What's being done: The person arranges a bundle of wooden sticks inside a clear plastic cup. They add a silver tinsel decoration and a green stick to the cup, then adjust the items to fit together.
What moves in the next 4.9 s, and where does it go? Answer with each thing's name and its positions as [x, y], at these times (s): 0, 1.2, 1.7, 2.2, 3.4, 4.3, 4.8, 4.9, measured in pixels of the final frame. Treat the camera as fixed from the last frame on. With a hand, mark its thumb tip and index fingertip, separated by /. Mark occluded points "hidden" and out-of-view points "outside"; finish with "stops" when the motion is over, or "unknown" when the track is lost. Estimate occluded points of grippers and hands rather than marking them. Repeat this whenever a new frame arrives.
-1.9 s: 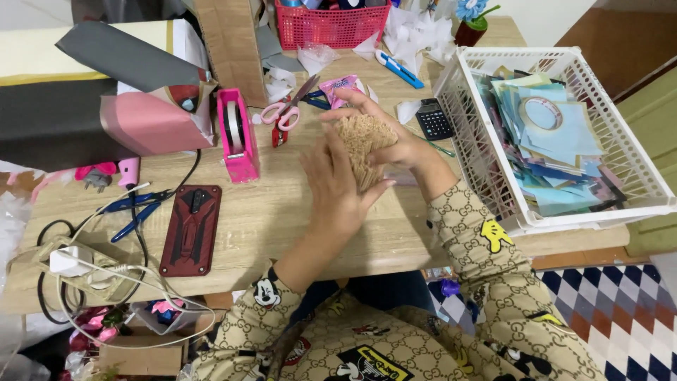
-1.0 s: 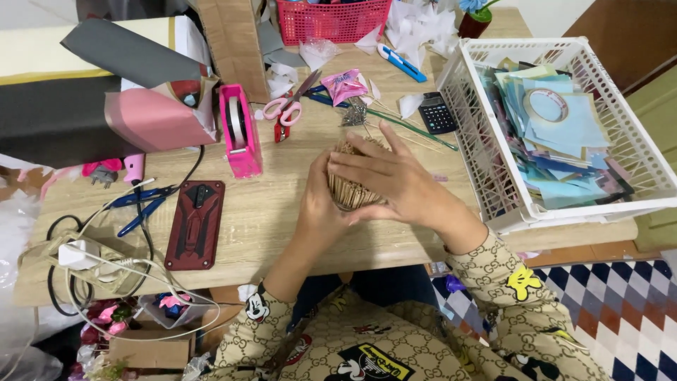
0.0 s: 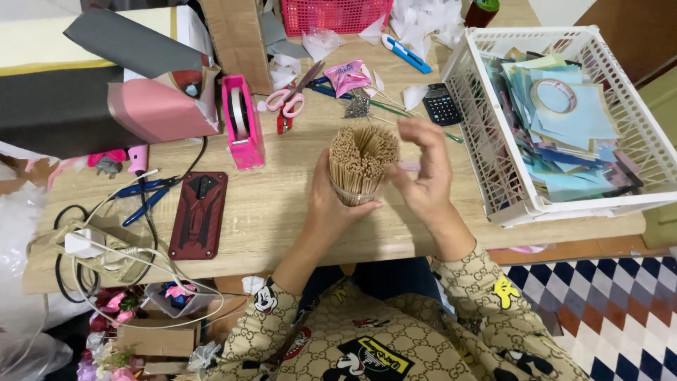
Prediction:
bundle of wooden sticks: [363, 161] [361, 150] [362, 147] [361, 150] [366, 153] [362, 151] [362, 151] [355, 152]
left hand: [383, 209]/[326, 146] [384, 199]/[326, 139] [375, 198]/[324, 141] [379, 205]/[318, 138] [358, 163]/[344, 128] [363, 190]/[359, 164] [376, 206]/[293, 145] [374, 202]/[304, 150]
right hand: [382, 162]/[399, 128] [371, 202]/[367, 180] [369, 192]/[366, 182] [406, 156]/[407, 153] [408, 212]/[406, 207] [404, 207]/[402, 202] [403, 167]/[403, 155] [399, 148]/[395, 136]

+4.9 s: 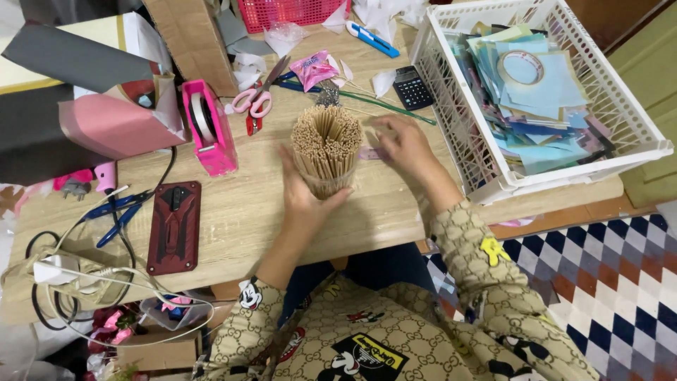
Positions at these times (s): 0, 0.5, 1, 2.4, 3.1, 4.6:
bundle of wooden sticks: [327, 146] [291, 138] [315, 135] [290, 137] [298, 138] [300, 144]
clear plastic cup: [329, 185] [295, 179] [307, 184] [307, 184] [301, 176] [300, 184]
silver tinsel decoration: [328, 94] [333, 75] outside [338, 109] [308, 112] [308, 112]
green stick: [389, 107] [389, 107] [389, 107] [389, 107] [371, 96] [445, 59]
left hand: [354, 195]/[275, 149] [329, 182]/[257, 154] [334, 151]/[316, 106] [293, 163]/[252, 113] [325, 192]/[272, 147] [321, 188]/[266, 157]
right hand: [375, 136]/[370, 125] [375, 106]/[374, 103] [382, 89]/[382, 78] [316, 150]/[321, 141] [394, 114]/[400, 105] [421, 74]/[428, 60]

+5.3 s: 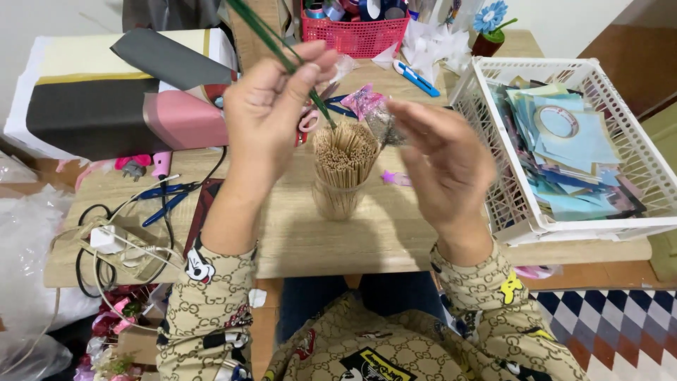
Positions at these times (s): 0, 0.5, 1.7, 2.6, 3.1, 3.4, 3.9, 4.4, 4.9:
green stick: [280, 55] [334, 68] [334, 47] [333, 122] stops
pink snack packet on a stick: [363, 102] [363, 102] [363, 102] [412, 59] [432, 142] [427, 195] [550, 170] [384, 118] [342, 138]
left hand: [316, 71]/[319, 47] [349, 99]/[350, 75] [345, 109]/[351, 109] [367, 159]/[315, 83] [417, 212]/[409, 180] [384, 220]/[390, 222] [349, 195]/[347, 183] [335, 133]/[347, 104] [300, 131]/[315, 107]
right hand: [406, 143]/[413, 114] [456, 134]/[454, 129] [398, 146]/[398, 141] [417, 129]/[417, 121] [402, 208]/[406, 200] [432, 219]/[446, 184] [580, 180]/[617, 143] [401, 120]/[414, 87] [348, 140]/[350, 119]

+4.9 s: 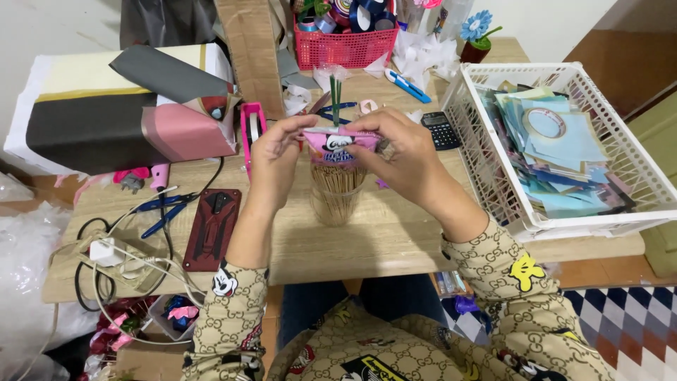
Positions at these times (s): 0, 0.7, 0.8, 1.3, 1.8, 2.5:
bundle of wooden sticks: [337, 182] [332, 183] [328, 177] [326, 173] [333, 169] [320, 177]
clear plastic cup: [336, 207] [330, 200] [323, 199] [322, 202] [326, 200] [320, 201]
pink snack packet on a stick: [341, 146] [318, 149] stops
single wooden skewer: hidden [395, 133] [392, 132] [401, 123] [421, 125] hidden
left hand: [299, 141]/[313, 117] [354, 210]/[297, 155] [342, 214]/[297, 157] [339, 211]/[299, 167] [340, 211]/[305, 167] [329, 206]/[301, 163]
right hand: [346, 148]/[347, 128] [411, 149]/[411, 141] [411, 149]/[410, 140] [411, 146]/[409, 143] [422, 120]/[416, 120] [351, 113]/[355, 133]

